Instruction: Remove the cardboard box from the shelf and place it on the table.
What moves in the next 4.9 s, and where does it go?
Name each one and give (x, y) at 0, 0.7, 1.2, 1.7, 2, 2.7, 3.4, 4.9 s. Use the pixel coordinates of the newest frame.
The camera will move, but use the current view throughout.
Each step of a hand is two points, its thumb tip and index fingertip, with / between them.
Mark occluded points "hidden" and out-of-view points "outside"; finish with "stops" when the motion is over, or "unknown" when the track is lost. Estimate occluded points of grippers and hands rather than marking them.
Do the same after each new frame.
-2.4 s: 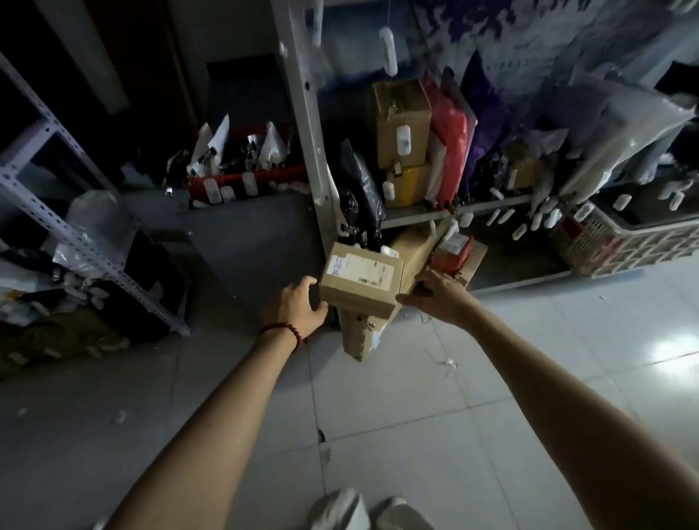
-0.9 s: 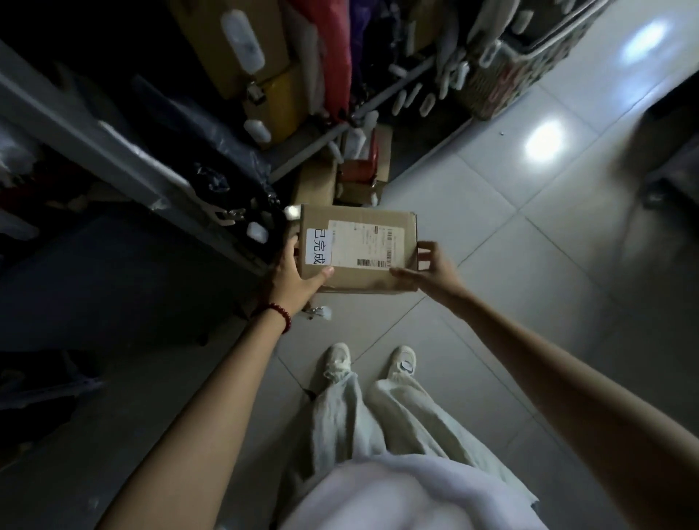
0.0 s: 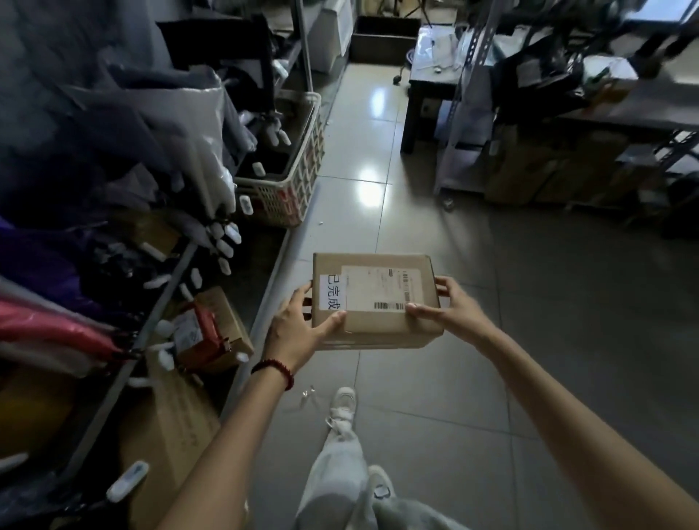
taped cardboard box with large shipping label and handwritten sticker: (375, 298) (381, 147) (398, 78) (388, 23) (394, 1) outside outside outside
left hand: (344, 310)/(312, 278) (361, 151)/(335, 130) (385, 77)/(356, 71) (376, 26)/(356, 18) (381, 4)/outside outside outside outside
right hand: (408, 306)/(427, 275) (412, 157)/(425, 140) (424, 82)/(434, 73) (410, 27)/(422, 20) (413, 5)/(426, 1) outside outside outside

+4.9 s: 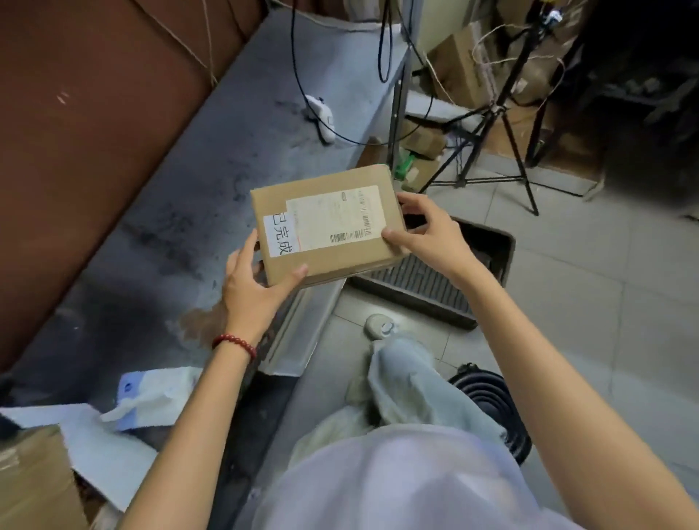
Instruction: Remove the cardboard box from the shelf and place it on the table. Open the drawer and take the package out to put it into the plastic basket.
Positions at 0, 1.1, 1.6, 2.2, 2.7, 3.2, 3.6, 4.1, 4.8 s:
taped cardboard box with large shipping label and handwritten sticker: (329, 225) (248, 256) (239, 250) stops
translucent ribbed drawer flap: (307, 327) (307, 327) (307, 327) (307, 327) (307, 327) (307, 327) (307, 327) (312, 303) (357, 320)
left hand: (309, 265)/(261, 225) (261, 296)/(234, 282) (299, 319)/(272, 301) (322, 321)/(293, 321) (353, 344)/(330, 346) (335, 353)/(319, 352) (333, 344)/(317, 341) (334, 343)/(317, 340) (375, 360)/(354, 357)
right hand: (384, 228)/(395, 192) (296, 235)/(268, 217) (330, 274)/(311, 252) (335, 270)/(309, 253) (362, 295)/(343, 283) (354, 308)/(341, 297) (349, 312)/(335, 301) (351, 312)/(338, 295) (389, 313)/(377, 307)

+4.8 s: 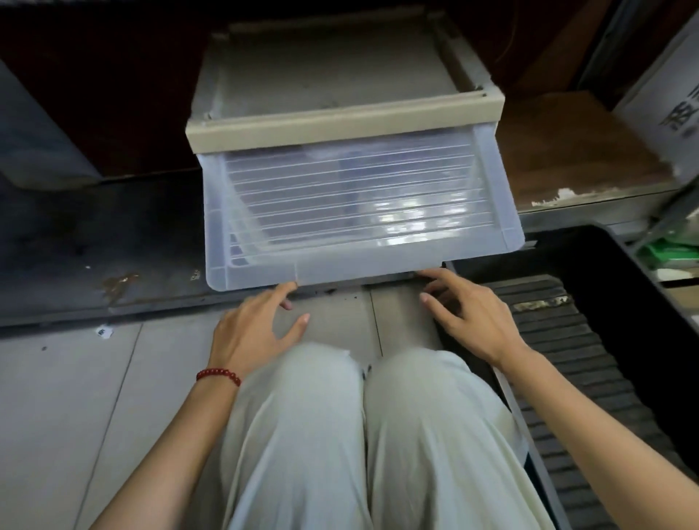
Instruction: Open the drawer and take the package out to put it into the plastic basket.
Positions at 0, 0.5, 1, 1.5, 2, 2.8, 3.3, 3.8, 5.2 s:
translucent ribbed drawer flap: (358, 205) (349, 166) (345, 146) stops
white bubble mailer: (338, 151) (338, 151) (338, 151) (338, 151) (338, 151) (338, 151) (338, 151) (354, 154) (360, 167)
left hand: (310, 316)/(299, 286) (305, 241)/(289, 226) (306, 180)/(286, 174) (310, 182)/(289, 164) (314, 213)/(290, 182) (326, 210)/(300, 169) (327, 199)/(301, 158) (327, 196)/(303, 154) (343, 180)/(300, 151)
right hand: (422, 296)/(416, 271) (404, 227)/(414, 209) (387, 169)/(404, 160) (378, 175)/(396, 157) (370, 214)/(396, 188) (337, 197)/(359, 154) (370, 186)/(405, 156) (390, 153)/(412, 137) (397, 175)/(408, 162)

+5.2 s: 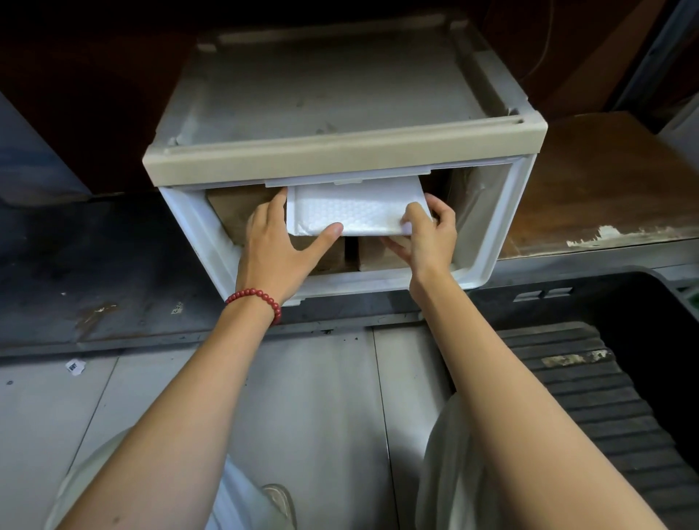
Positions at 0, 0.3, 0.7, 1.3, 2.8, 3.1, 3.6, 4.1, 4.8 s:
white bubble mailer: (357, 207) (355, 217) (375, 244) (387, 283) (308, 299) (306, 285) (331, 276) (369, 238) (475, 237)
left hand: (336, 222)/(286, 182) (328, 229)/(285, 190) (341, 246)/(282, 197) (330, 270)/(286, 227) (204, 375)/(176, 248) (130, 372)/(140, 216) (323, 490)/(259, 294) (256, 321)/(202, 255) (444, 160)/(405, 155)
right hand: (406, 214)/(420, 197) (407, 236)/(412, 227) (414, 262)/(419, 247) (426, 320)/(429, 286) (399, 296)/(386, 250) (425, 259)/(405, 233) (465, 312)/(454, 197) (453, 275)/(488, 218) (571, 315)/(577, 291)

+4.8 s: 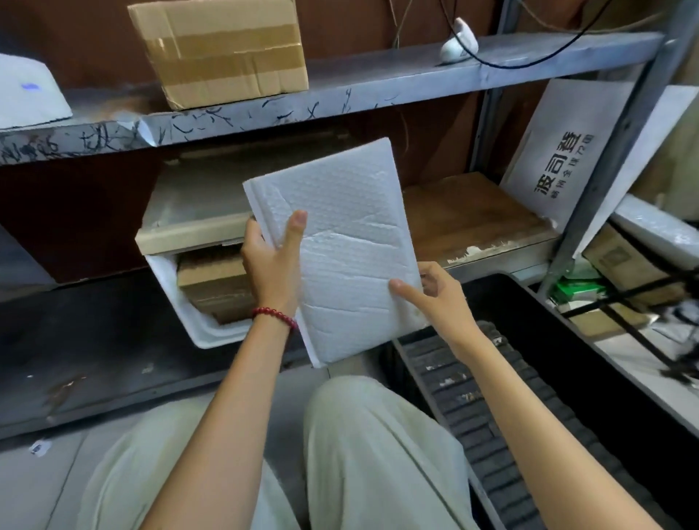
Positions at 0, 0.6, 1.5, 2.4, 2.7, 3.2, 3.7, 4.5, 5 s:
white bubble mailer: (342, 251) (472, 340) (437, 379) (436, 342) stops
small cardboard box with blue logo and handling symbols: (216, 279) (216, 279) (216, 279) (216, 279) (216, 279) (244, 273) (266, 297) (257, 307) (250, 287)
left hand: (302, 213)/(286, 213) (413, 309)/(410, 286) (376, 315)/(372, 296) (233, 315)/(209, 277) (220, 315)/(192, 273) (228, 298)/(182, 272) (243, 315)/(214, 297) (219, 310)/(178, 294) (216, 312)/(167, 287)
right hand: (393, 281)/(401, 272) (510, 358)/(517, 357) (443, 390)/(462, 365) (265, 302)/(277, 259) (265, 294)/(267, 256) (272, 298)/(273, 265) (292, 294)/(304, 277) (326, 272)/(302, 274) (315, 272)/(294, 266)

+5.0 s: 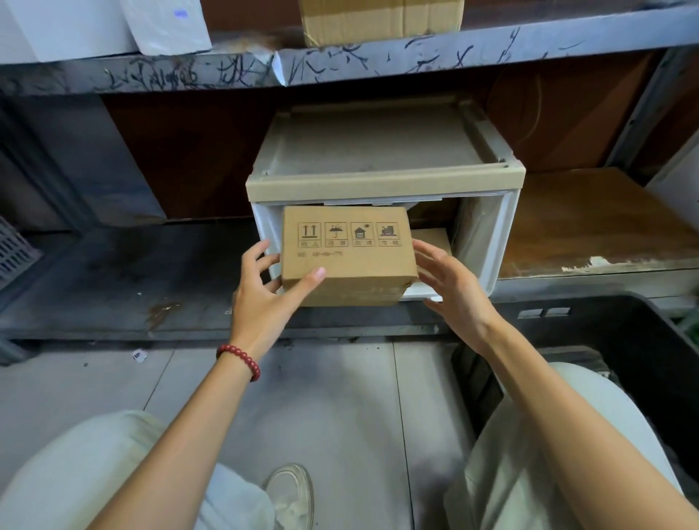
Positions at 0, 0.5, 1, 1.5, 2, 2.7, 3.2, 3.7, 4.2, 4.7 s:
small cardboard box with blue logo and handling symbols: (348, 252) (367, 269) (366, 300) (436, 271) (624, 305) (650, 494) outside outside outside outside
left hand: (321, 272)/(274, 236) (345, 297)/(293, 231) (341, 282)/(300, 242) (397, 277)/(381, 233) (599, 321)/(566, 291) (645, 485)/(586, 432) outside outside (612, 466)/(599, 424) (433, 303)/(414, 276)
right hand: (428, 250)/(404, 239) (426, 257)/(418, 249) (417, 261)/(408, 256) (496, 250)/(493, 231) (689, 313)/(688, 313) outside outside outside (665, 503)/outside (495, 302)/(517, 280)

